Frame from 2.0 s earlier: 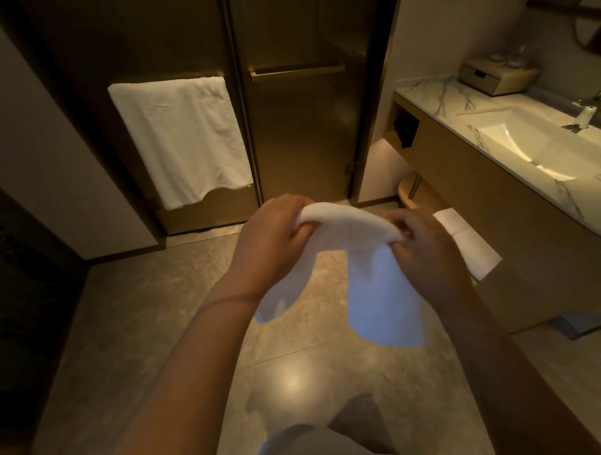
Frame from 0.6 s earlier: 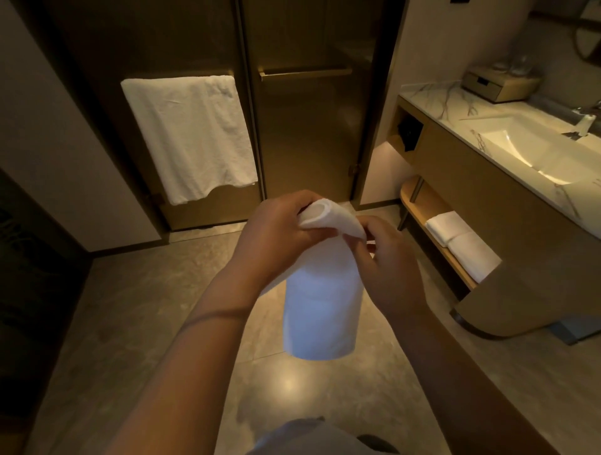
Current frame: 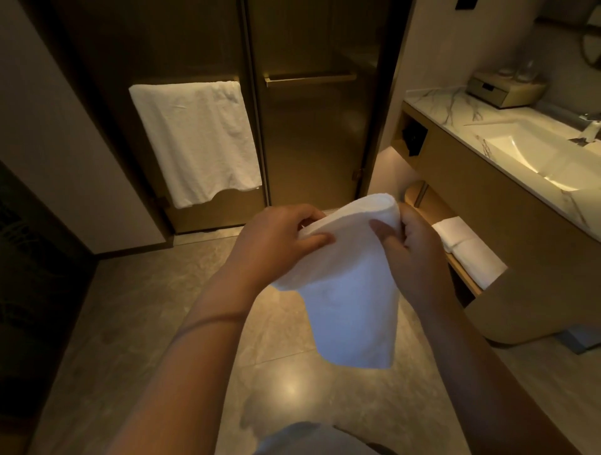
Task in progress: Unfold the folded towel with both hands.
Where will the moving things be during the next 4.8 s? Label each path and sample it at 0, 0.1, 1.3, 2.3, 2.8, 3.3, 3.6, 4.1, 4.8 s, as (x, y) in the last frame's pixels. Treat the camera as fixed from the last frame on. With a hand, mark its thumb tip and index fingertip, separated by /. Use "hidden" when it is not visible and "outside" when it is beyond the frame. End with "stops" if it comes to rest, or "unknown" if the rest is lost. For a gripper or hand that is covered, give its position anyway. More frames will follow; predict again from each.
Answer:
white towel: (349, 277) (354, 271) (326, 282) (341, 272) (338, 262) (319, 267) (301, 282) (317, 287) (317, 291)
left hand: (333, 234)/(328, 223) (319, 235)/(318, 228) (334, 218)/(340, 215) (285, 208)/(288, 199) (292, 212)/(295, 203) (294, 207)/(298, 200) (308, 216)/(312, 209) (320, 217)/(326, 201) (329, 213)/(336, 200)
right hand: (371, 219)/(372, 211) (385, 210)/(384, 205) (329, 232)/(333, 215) (413, 214)/(405, 212) (443, 219)/(441, 214) (411, 237)/(408, 229) (345, 214)/(339, 214) (318, 212)/(318, 206) (334, 216)/(335, 203)

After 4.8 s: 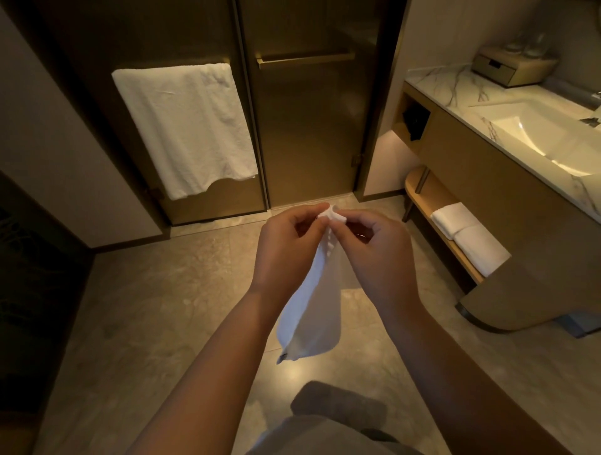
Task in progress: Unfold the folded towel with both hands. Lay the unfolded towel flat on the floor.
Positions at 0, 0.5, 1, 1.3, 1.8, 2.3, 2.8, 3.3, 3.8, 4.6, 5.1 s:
white towel: (315, 300) (321, 294) (334, 282) (330, 279) (333, 291) (371, 260) (424, 210) (380, 183) (332, 149) (344, 136) (323, 161)
left hand: (326, 214)/(333, 199) (294, 209)/(299, 200) (259, 211)/(264, 202) (246, 211)/(250, 204) (251, 213)/(255, 206) (307, 194)/(309, 189) (361, 157)/(361, 155) (326, 142)/(326, 142) (298, 120)/(300, 119) (307, 119)/(308, 119) (296, 149)/(297, 148)
right hand: (332, 217)/(333, 203) (358, 209)/(352, 210) (408, 216)/(406, 213) (415, 212)/(417, 207) (410, 216)/(410, 213) (433, 201)/(433, 197) (460, 155)/(459, 153) (403, 139)/(401, 139) (361, 121)/(361, 122) (356, 114)/(356, 115) (340, 139)/(340, 138)

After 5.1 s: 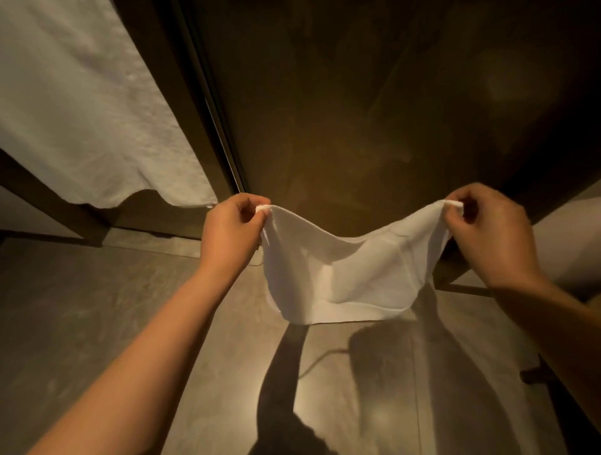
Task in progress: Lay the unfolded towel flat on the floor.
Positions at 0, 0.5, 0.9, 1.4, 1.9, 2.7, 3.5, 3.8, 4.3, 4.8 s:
white towel: (346, 275) (316, 307) (313, 314) (316, 314) (318, 308) (316, 305) (304, 335) (304, 339) (311, 338) (312, 338)
left hand: (265, 204)/(270, 200) (272, 276)/(275, 273) (277, 320)/(278, 318) (278, 346)/(279, 340) (304, 334)/(308, 323) (294, 326)/(294, 322) (259, 359)/(260, 352) (260, 368)/(264, 361) (328, 335)/(330, 316) (326, 345)/(325, 324)
right hand: (442, 207)/(443, 201) (363, 289)/(363, 290) (349, 333)/(351, 333) (355, 358)/(359, 357) (348, 332)/(358, 331) (349, 327)/(347, 316) (330, 365)/(332, 362) (328, 378)/(331, 379) (354, 329)/(351, 320) (369, 319)/(363, 307)

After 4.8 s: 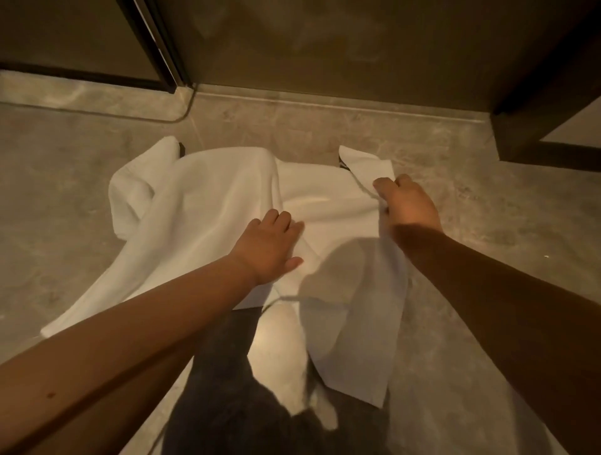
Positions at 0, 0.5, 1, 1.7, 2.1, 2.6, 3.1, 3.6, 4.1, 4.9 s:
white towel: (277, 244) (274, 283) (274, 280) (284, 299) (277, 307) (277, 304) (283, 300) (298, 304) (323, 310) (304, 321)
left hand: (303, 255)/(301, 218) (304, 303)/(295, 273) (305, 213)/(310, 179) (288, 251)/(304, 242) (307, 265)/(303, 260) (287, 240)/(293, 232) (317, 256)/(322, 209) (328, 286)/(331, 235) (298, 264)/(291, 216) (232, 258)/(244, 236)
right hand: (390, 202)/(379, 183) (435, 231)/(434, 219) (394, 193)/(390, 192) (445, 215)/(449, 206) (370, 219)/(364, 204) (398, 192)/(397, 190) (405, 198)/(412, 172) (372, 288)/(388, 239) (383, 275)/(396, 231) (300, 281)/(277, 244)

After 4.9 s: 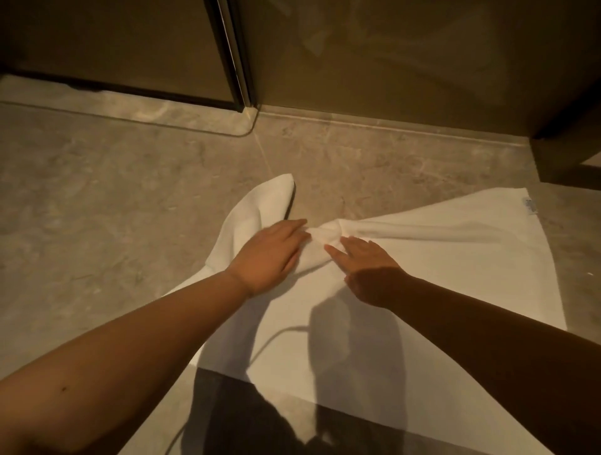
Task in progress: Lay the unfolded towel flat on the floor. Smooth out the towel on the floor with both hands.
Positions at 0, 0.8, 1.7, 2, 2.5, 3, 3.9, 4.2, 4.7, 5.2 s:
white towel: (357, 314) (352, 311) (337, 279) (337, 281) (344, 287) (338, 282) (336, 288) stops
left hand: (301, 251)/(307, 235) (259, 226)/(264, 219) (232, 177)/(233, 170) (291, 241)/(290, 203) (301, 291)/(291, 233) (325, 260)/(310, 215) (323, 255)/(312, 218) (322, 254)/(313, 215) stops
right hand: (351, 280)/(331, 245) (344, 287)/(335, 252) (342, 289)/(336, 261) (342, 291)/(336, 258) (350, 301)/(374, 250) (349, 228)/(357, 190) (343, 217)/(340, 210) (332, 210)/(331, 192) (312, 206)/(316, 206) (298, 196)/(315, 178)

